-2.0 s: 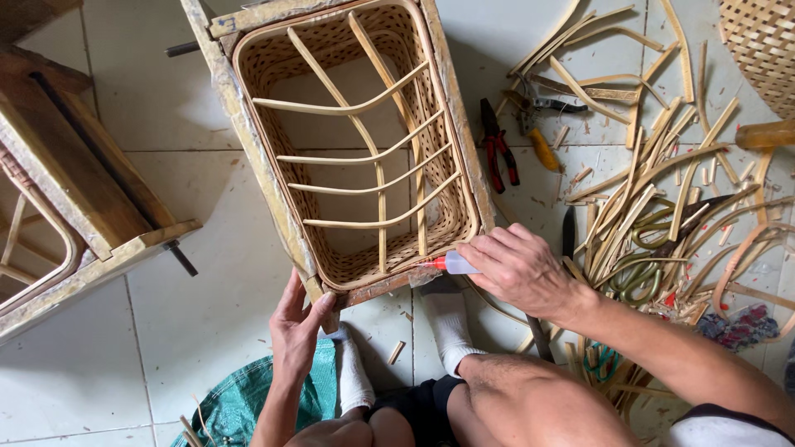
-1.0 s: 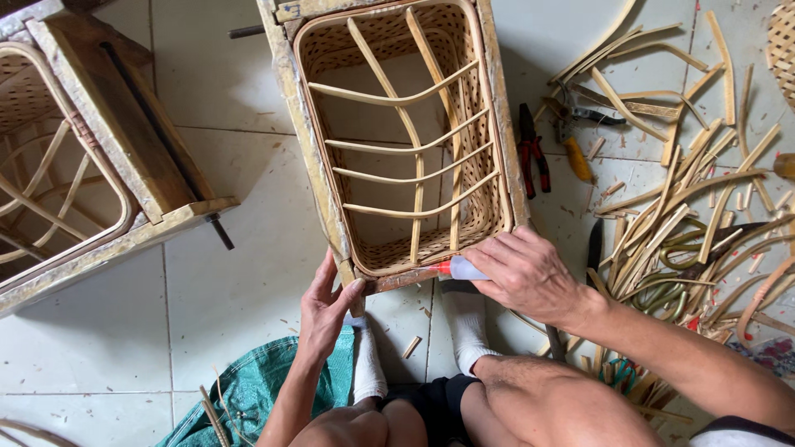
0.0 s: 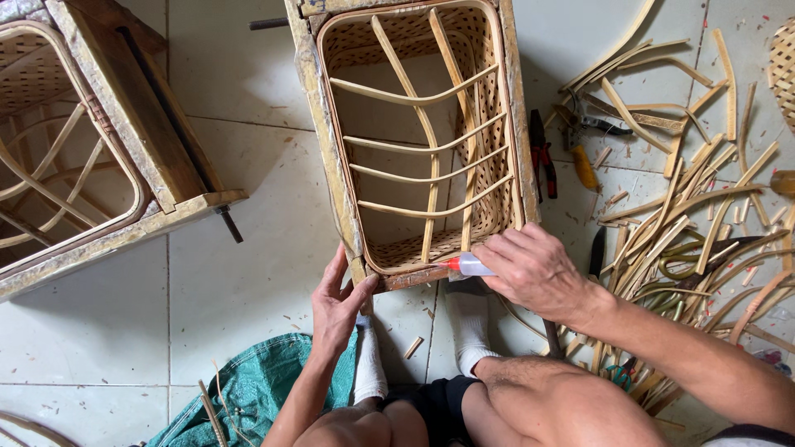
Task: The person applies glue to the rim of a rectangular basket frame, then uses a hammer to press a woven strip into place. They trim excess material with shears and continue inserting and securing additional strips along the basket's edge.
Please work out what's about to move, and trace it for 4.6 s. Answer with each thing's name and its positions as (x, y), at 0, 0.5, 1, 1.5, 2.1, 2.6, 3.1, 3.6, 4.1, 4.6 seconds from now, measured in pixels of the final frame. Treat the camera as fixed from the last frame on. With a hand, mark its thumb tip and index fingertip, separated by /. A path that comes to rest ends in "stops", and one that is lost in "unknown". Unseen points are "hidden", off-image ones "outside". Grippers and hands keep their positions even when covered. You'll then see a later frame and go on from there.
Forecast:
small glue bottle with red nozzle: (471, 264) (439, 259) (378, 213) (363, 217) (355, 207) (350, 199) (343, 161) (339, 156) (334, 133) (327, 105)
left hand: (372, 280)/(345, 241) (370, 276)/(349, 241) (364, 265)/(349, 237) (366, 266)/(351, 237) (365, 266)/(351, 237) (363, 267)/(348, 238) (361, 271)/(347, 241) (362, 276)/(348, 244) (362, 279)/(349, 247) (361, 283)/(349, 252)
right hand: (484, 280)/(474, 249) (444, 275)/(439, 244) (386, 201)/(372, 193) (366, 202)/(351, 197) (358, 190)/(339, 183) (350, 189)/(337, 178) (343, 147)/(330, 139) (342, 136)/(331, 132) (332, 115)/(326, 109) (331, 89)/(319, 83)

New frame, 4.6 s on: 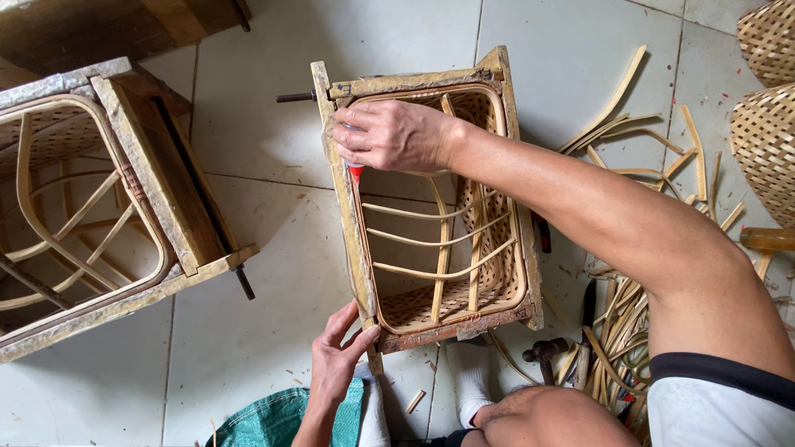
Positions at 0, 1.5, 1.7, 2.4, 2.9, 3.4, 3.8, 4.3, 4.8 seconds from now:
small glue bottle with red nozzle: (354, 164) (354, 85) (396, 79) (410, 105) (434, 102) (473, 101) (486, 319) (466, 323) (481, 321)
left hand: (375, 331)/(361, 299) (376, 343)/(362, 311) (373, 344)/(360, 312) (367, 341)/(353, 307) (356, 340)/(340, 308) (339, 342)/(325, 311) (346, 351)/(327, 314) (360, 348)/(330, 303) (355, 348)/(328, 302)
right hand: (359, 149)/(348, 144) (356, 63)/(359, 57) (406, 53)/(399, 51) (427, 89)/(428, 88) (450, 90)/(453, 88) (483, 102)/(486, 94) (491, 334)/(489, 303) (481, 332)/(473, 310) (500, 329)/(492, 309)

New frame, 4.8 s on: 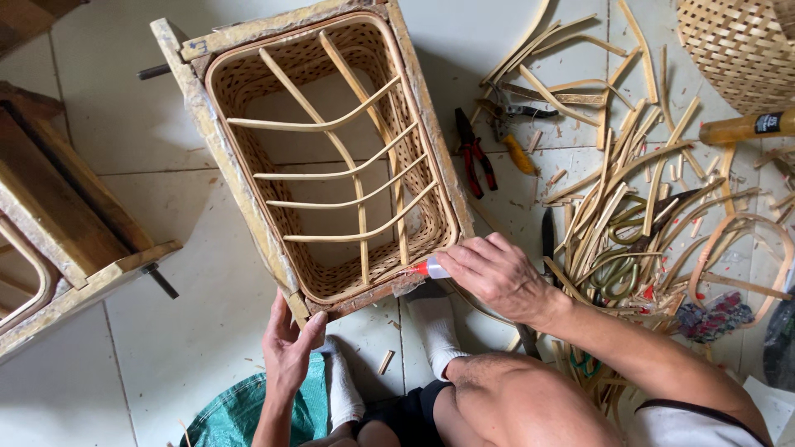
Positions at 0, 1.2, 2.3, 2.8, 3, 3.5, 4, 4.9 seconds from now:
small glue bottle with red nozzle: (437, 267) (457, 229) (444, 194) (434, 160) (434, 160) (420, 119) (414, 107) (577, 157)
left hand: (320, 317)/(286, 278) (304, 328)/(278, 290) (311, 334)/(281, 296) (310, 337)/(282, 300) (310, 338)/(282, 302) (311, 338)/(283, 302) (312, 337)/(283, 301) (143, 223)/(181, 213)
right hand: (459, 271)/(445, 252) (453, 239)/(454, 245) (442, 202)/(445, 214) (433, 167)/(432, 180) (433, 169)/(434, 183) (420, 130)/(419, 142) (417, 117)/(416, 131) (551, 139)/(574, 135)

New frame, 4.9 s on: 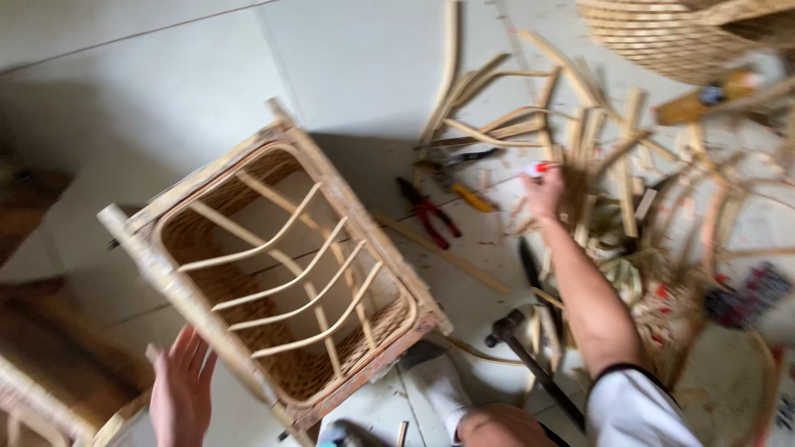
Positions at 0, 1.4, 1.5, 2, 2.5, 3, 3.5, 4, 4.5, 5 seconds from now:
woven basket in wooden mold frame: (283, 273) (128, 235) (202, 225) (254, 262) (250, 246) stops
knife with long wooden handle: (538, 292) (538, 292) (538, 292) (538, 292) (540, 291) (509, 308) (399, 392) (378, 403) hidden outside
left hand: (152, 346)/(189, 324) outside/(14, 310) (115, 368)/(150, 331) (301, 390)/(277, 371) (309, 395)/(293, 360) (373, 336)/(356, 305) (378, 324)/(376, 288) (382, 326)/(379, 288) (255, 381)/(231, 359) (292, 342)/(245, 319)
right hand: (513, 155)/(534, 145) (341, 203)/(331, 137) (355, 258)/(353, 193) (414, 345)/(413, 307) (528, 279)/(543, 263) (529, 272)/(533, 253) (465, 299)/(427, 279) (465, 309)/(424, 288) (357, 392)/(334, 354) (323, 383)/(329, 359)

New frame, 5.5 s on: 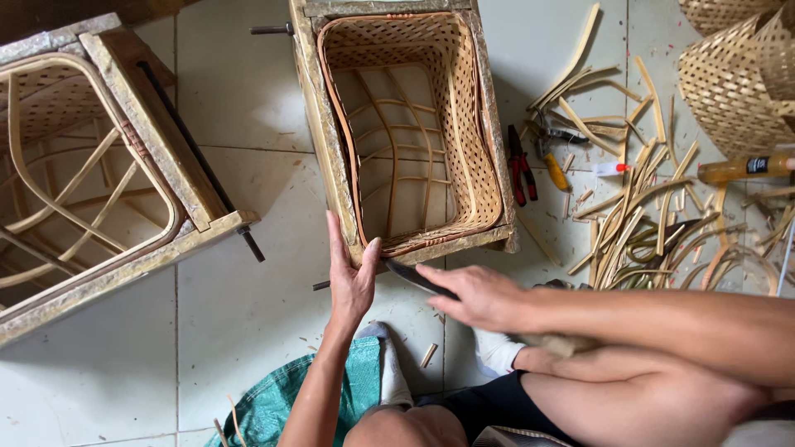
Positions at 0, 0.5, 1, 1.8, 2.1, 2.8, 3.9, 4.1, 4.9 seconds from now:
knife with long wooden handle: (478, 308) (414, 117) (225, 107) outside outside outside outside (617, 41) (557, 114)
left hand: (375, 243)/(329, 211) (377, 236)/(333, 207) (376, 220)/(327, 196) (340, 146)/(277, 120) (340, 152)/(274, 128) (312, 178)/(272, 147) (389, 84)/(362, 54) (433, 88)/(423, 44) (452, 149)/(430, 137)
right hand: (423, 299)/(411, 260) (395, 172)/(400, 159) (308, 185)/(321, 171) (376, 26)/(388, 31) (355, 16)/(354, 27) (464, 33)/(474, 49) (477, 45)/(486, 55) (498, 121)/(496, 128) (480, 120)/(484, 131)

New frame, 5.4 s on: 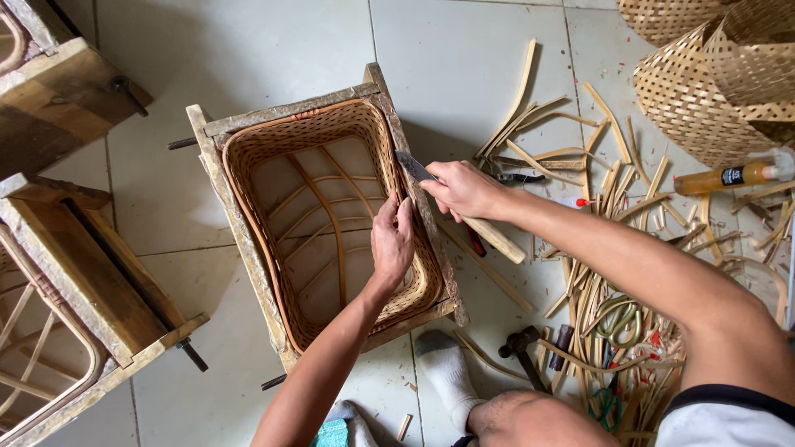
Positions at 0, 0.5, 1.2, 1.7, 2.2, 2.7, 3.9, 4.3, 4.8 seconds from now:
knife with long wooden handle: (460, 207) (539, 271) (486, 325) (492, 301) (539, 342) (548, 322) (529, 305) (534, 346) (472, 326)
left hand: (408, 203)/(403, 194) (431, 226)/(378, 192) (419, 202)/(381, 181) (443, 192)/(386, 173) (424, 205)/(380, 182) (423, 197)/(372, 173) (379, 341)/(375, 303) (348, 360)/(345, 317) (338, 358)/(335, 323)
right hand: (423, 184)/(435, 190) (516, 243)/(508, 232) (452, 288)/(453, 280) (459, 277)/(466, 276) (510, 318)/(505, 290) (539, 298)/(538, 276) (523, 287)/(547, 262) (489, 322)/(478, 298) (455, 332)/(419, 319)

